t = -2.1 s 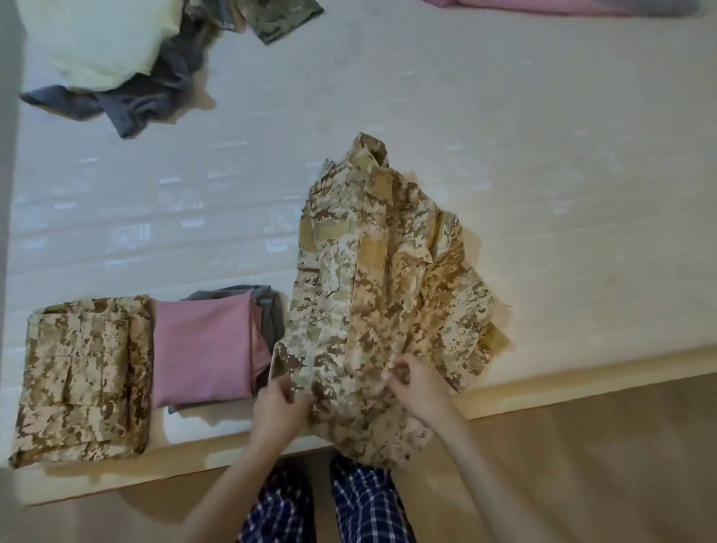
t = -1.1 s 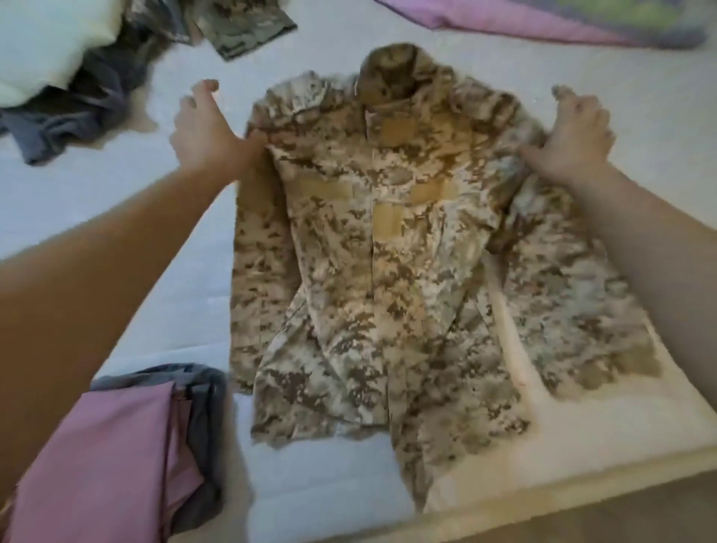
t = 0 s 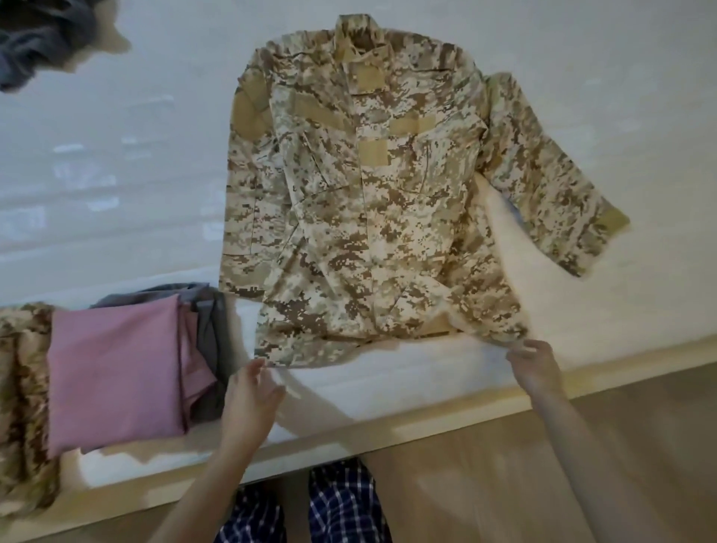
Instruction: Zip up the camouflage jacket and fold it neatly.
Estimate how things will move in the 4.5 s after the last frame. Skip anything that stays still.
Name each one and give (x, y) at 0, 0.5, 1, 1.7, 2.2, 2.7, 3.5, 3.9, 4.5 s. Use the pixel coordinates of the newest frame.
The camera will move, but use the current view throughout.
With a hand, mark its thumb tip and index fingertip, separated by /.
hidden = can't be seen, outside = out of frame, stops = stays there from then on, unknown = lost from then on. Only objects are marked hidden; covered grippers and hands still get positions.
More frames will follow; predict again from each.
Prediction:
desert camouflage jacket: (375, 202) (375, 197) (380, 199) (376, 220) (386, 206) (385, 232) (377, 231) (371, 226) (353, 212)
left hand: (281, 384)/(264, 364) (344, 357)/(346, 322) (341, 320)/(339, 325) (265, 389)/(247, 342) (266, 339)/(276, 290) (256, 404)/(262, 379) (346, 414)/(346, 418) (253, 275)/(205, 256) (13, 112)/outside
right hand: (509, 356)/(521, 347) (401, 314)/(417, 283) (458, 257)/(476, 269) (516, 357)/(529, 315) (548, 304)/(539, 286) (566, 369)/(559, 353) (412, 407)/(406, 412) (330, 316)/(352, 288) (299, 326)/(304, 298)

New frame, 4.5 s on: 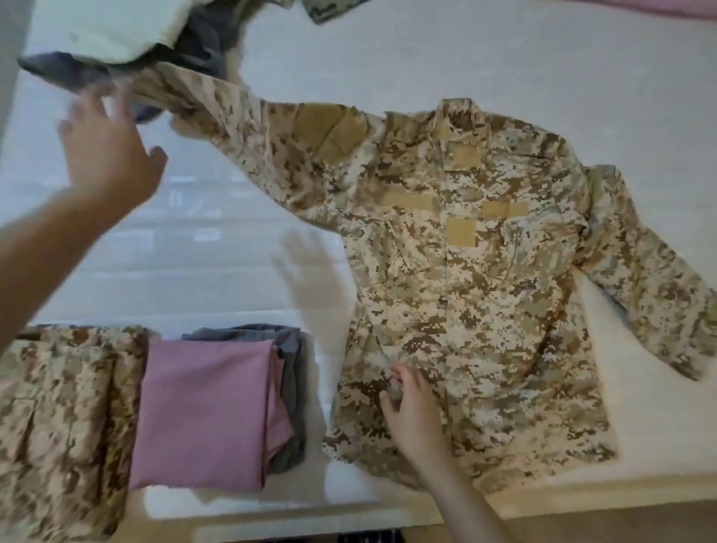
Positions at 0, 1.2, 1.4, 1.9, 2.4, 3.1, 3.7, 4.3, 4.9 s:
desert camouflage jacket: (459, 286) (460, 294) (458, 293) (445, 290) (438, 291) (440, 292) (438, 300) (452, 309) (462, 322)
left hand: (166, 159)/(133, 107) (365, 346)/(352, 319) (363, 312)/(360, 303) (319, 321)/(322, 324) (309, 300)/(312, 304) (347, 386)/(324, 372) (321, 484)/(299, 475) (435, 368)/(435, 347) (530, 288)/(560, 282)
right hand: (382, 389)/(388, 358) (426, 292)/(448, 276) (432, 272)/(459, 260) (446, 275)/(448, 269) (447, 282)/(449, 281) (472, 398)/(487, 388) (558, 462)/(598, 444) (585, 453)/(604, 444) (590, 478)/(580, 449)

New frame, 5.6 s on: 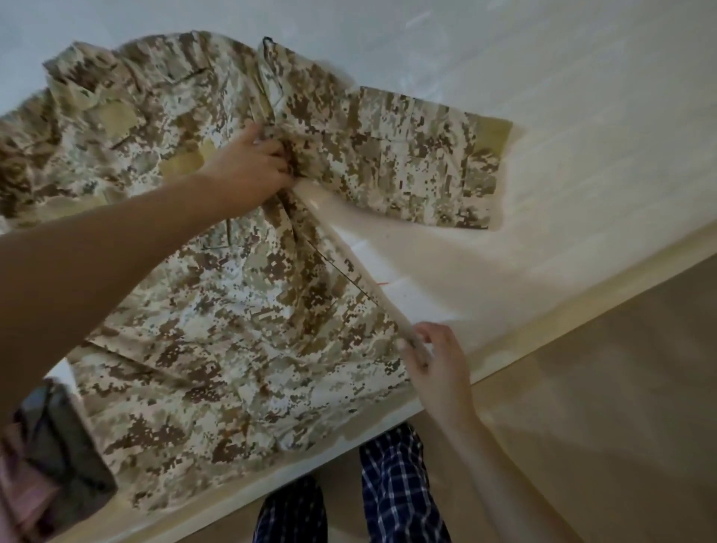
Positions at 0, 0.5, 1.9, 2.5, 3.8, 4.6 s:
desert camouflage jacket: (207, 274) (204, 269) (230, 255) (215, 250) (222, 253) (205, 256)
left hand: (258, 188)/(282, 181) (269, 162)/(273, 144) (168, 344)/(135, 321) (128, 330)/(137, 355) (162, 466)/(172, 476) (86, 299)/(62, 291)
right hand: (401, 339)/(410, 328) (411, 336)/(402, 343) (371, 196)/(386, 187) (182, 306)/(172, 275) (373, 328)/(422, 322) (139, 119)/(135, 78)

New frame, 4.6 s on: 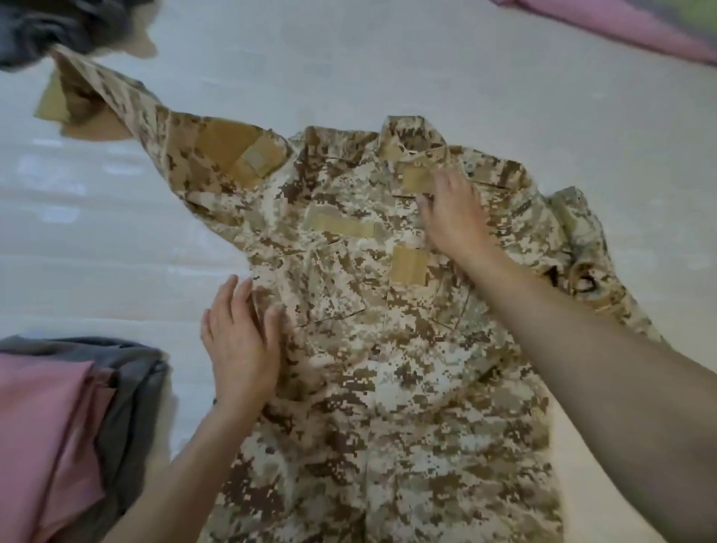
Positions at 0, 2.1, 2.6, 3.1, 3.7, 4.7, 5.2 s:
desert camouflage jacket: (398, 330) (385, 304) (391, 307) (380, 307) (382, 302) (392, 294) (376, 300)
left hand: (270, 305)/(246, 282) (389, 205)/(406, 151) (338, 229)/(344, 186) (302, 251)/(318, 216) (290, 239)/(281, 196) (350, 198)/(334, 170) (437, 291)/(435, 254)
right hand: (419, 194)/(432, 165) (497, 197)/(466, 194) (514, 189)/(518, 191) (525, 200)/(534, 206) (529, 225)/(554, 199) (540, 256)/(562, 243) (651, 358)/(655, 375)

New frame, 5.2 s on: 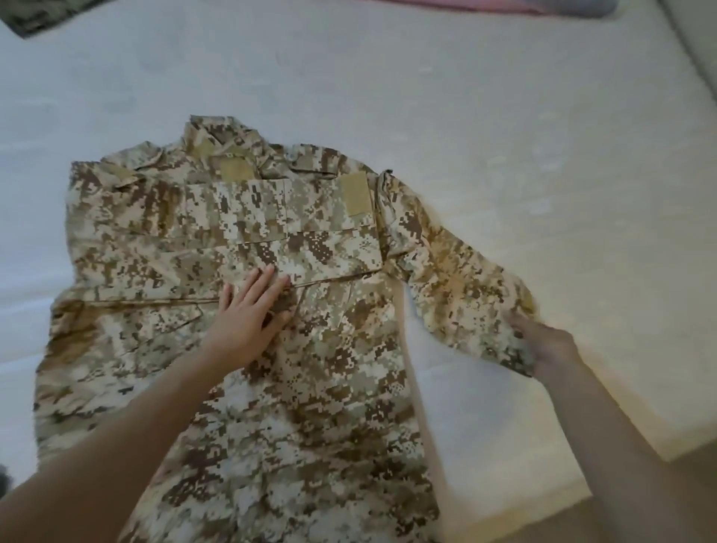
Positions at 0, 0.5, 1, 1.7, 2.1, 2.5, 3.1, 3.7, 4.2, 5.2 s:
desert camouflage jacket: (230, 336) (229, 345) (230, 342) (239, 325) (243, 325) (219, 310) (248, 395) (241, 409) (245, 416) (235, 436)
left hand: (289, 308)/(285, 270) (80, 244)/(111, 254) (167, 226)/(147, 217) (108, 243)/(65, 233) (111, 225)/(104, 219) (12, 182)/outside (73, 417)/(75, 408) (57, 456)/(86, 440) (89, 395)/(101, 397) (160, 476)/(139, 432)
right hand: (501, 313)/(515, 324) (189, 179)/(228, 89) (334, 228)/(354, 205) (348, 205)/(381, 197) (331, 205)/(337, 194) (376, 167)/(370, 146) (394, 351)/(410, 339) (392, 378)/(390, 362) (370, 333)/(382, 333) (213, 385)/(226, 363)

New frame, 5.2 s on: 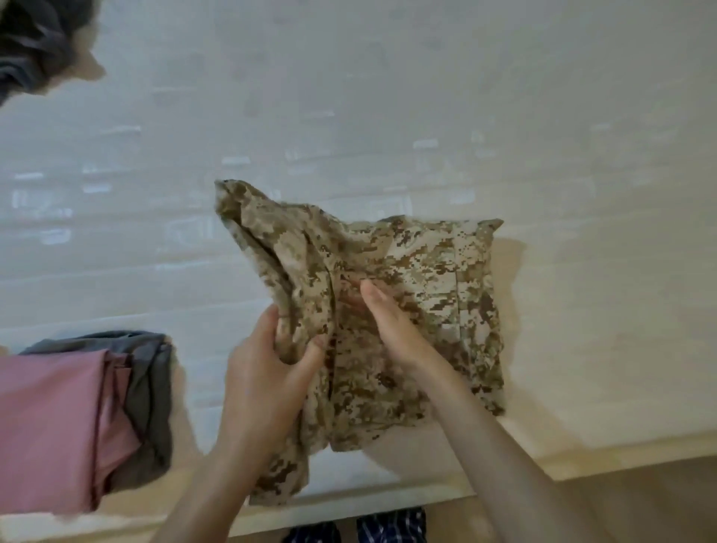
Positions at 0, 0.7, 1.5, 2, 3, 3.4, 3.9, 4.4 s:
desert camouflage jacket: (364, 325) (445, 328) (436, 323) (410, 381) outside outside outside outside
left hand: (321, 336)/(303, 305) (454, 280)/(447, 247) (418, 418)/(408, 371) (364, 418)/(349, 397) outside outside unknown
right hand: (353, 282)/(343, 278) (473, 293)/(479, 294) (451, 309)/(494, 281) (439, 382)/(422, 381) outside outside unknown

